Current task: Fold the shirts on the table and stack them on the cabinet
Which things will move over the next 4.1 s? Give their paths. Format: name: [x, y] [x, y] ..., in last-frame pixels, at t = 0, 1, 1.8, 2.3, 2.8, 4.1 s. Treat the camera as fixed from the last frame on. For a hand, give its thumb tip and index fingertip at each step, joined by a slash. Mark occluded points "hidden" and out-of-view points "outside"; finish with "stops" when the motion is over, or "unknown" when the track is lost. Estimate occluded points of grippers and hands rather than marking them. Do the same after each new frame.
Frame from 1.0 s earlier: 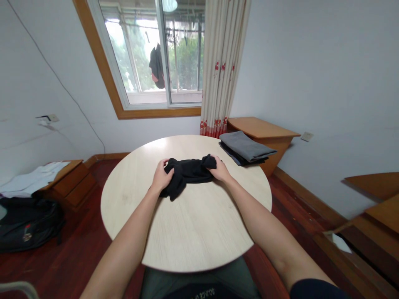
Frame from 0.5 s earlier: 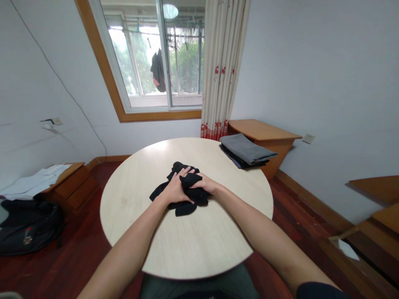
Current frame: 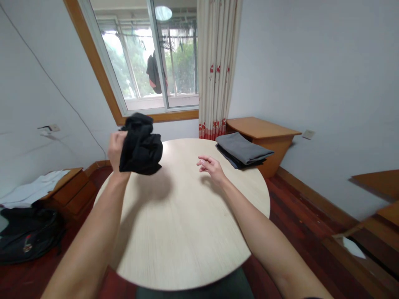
black garment: [163, 185] [129, 165] stops
grey printed shirt: [244, 147] [244, 147] [235, 145] [196, 173] [188, 183] [188, 182]
right hand: [199, 161]/[198, 158] [224, 157]/[223, 155] [234, 149]/[232, 145] [213, 153]/[212, 153] [213, 165]/[213, 163] [205, 172]/[204, 170]

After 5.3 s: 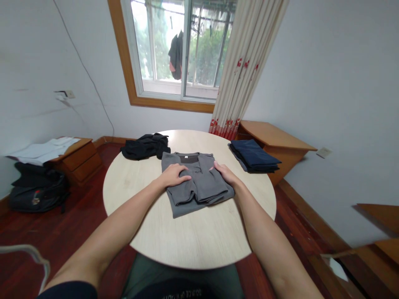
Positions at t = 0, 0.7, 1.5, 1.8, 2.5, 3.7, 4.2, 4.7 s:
grey printed shirt: [196, 182] [192, 180] [187, 172] [188, 173] [192, 164] [186, 193] stops
left hand: [191, 177]/[189, 171] [176, 159]/[177, 163] [163, 152]/[162, 153] [179, 171]/[177, 161] [149, 143]/[149, 146] [167, 151]/[167, 158] [181, 178]/[181, 170] [181, 177]/[181, 170]
right hand: [212, 162]/[209, 174] [201, 173]/[205, 180] [225, 166]/[225, 164] [214, 174]/[214, 160] unknown

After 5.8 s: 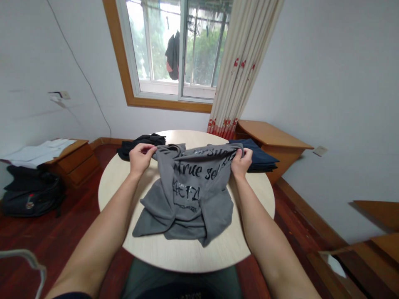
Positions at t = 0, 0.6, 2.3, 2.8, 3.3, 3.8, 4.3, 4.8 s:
grey printed shirt: [188, 191] [191, 197] [190, 181] [152, 124] [152, 134] [152, 146] stops
navy polo shirt: [258, 154] [258, 154] [258, 154] [258, 154] [258, 154] [258, 154] [254, 153] [229, 150]
left hand: [156, 148]/[155, 148] [191, 182]/[190, 165] [184, 156]/[183, 157] [143, 109]/[141, 107] unknown
right hand: [238, 150]/[238, 151] [208, 160]/[211, 157] unknown

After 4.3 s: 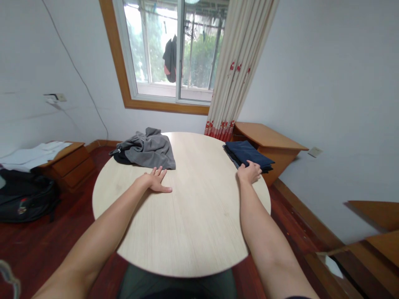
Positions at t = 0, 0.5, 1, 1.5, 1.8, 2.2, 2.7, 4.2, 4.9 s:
navy polo shirt: [249, 154] [224, 152] [195, 174] [188, 184] [188, 185] [187, 185] [187, 194] [188, 180] [190, 187]
left hand: [172, 190]/[167, 171] [176, 179]/[173, 163] [174, 162]/[173, 161] [168, 176]/[175, 169] [170, 175]/[175, 174] [165, 156]/[164, 159] [185, 182]/[187, 176] [171, 180]/[170, 164] [178, 168]/[183, 168]
right hand: [244, 166]/[246, 161] [223, 151]/[222, 149] [211, 154]/[208, 157] [211, 177]/[205, 170] [215, 181]/[205, 175] [207, 163]/[208, 169] [191, 180]/[188, 179] [196, 182]/[198, 180] [190, 180]/[182, 175]

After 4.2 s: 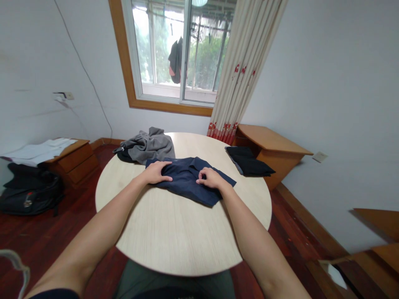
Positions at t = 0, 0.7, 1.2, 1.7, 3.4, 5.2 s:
navy polo shirt: [189, 179] [191, 187] [208, 168] [192, 175] [197, 158] [152, 144]
left hand: [172, 179]/[172, 164] [179, 167]/[185, 168] [182, 184]/[183, 171] [159, 147]/[169, 154] [183, 128]/[184, 127] [156, 145]/[150, 132]
right hand: [197, 182]/[199, 180] [191, 180]/[184, 175] unknown

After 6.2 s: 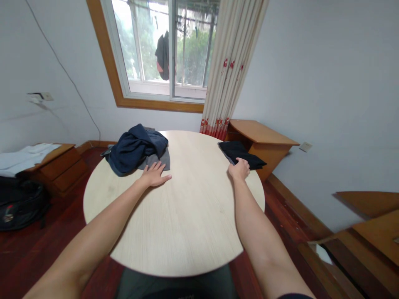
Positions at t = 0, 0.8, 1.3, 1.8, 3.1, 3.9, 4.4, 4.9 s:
black garment with white tag: [242, 154] [240, 155] [227, 160] [184, 173] [173, 178] [180, 172] [185, 172] [185, 172]
left hand: [171, 175]/[165, 165] [168, 171]/[165, 163] [171, 170]/[171, 167] [166, 176]/[174, 169] unknown
right hand: [233, 165]/[236, 159] [238, 165]/[237, 162] [218, 158]/[216, 159] [189, 170]/[188, 168] [195, 162]/[195, 169] [208, 158]/[210, 166] [212, 159]/[213, 159] [200, 169]/[200, 166]

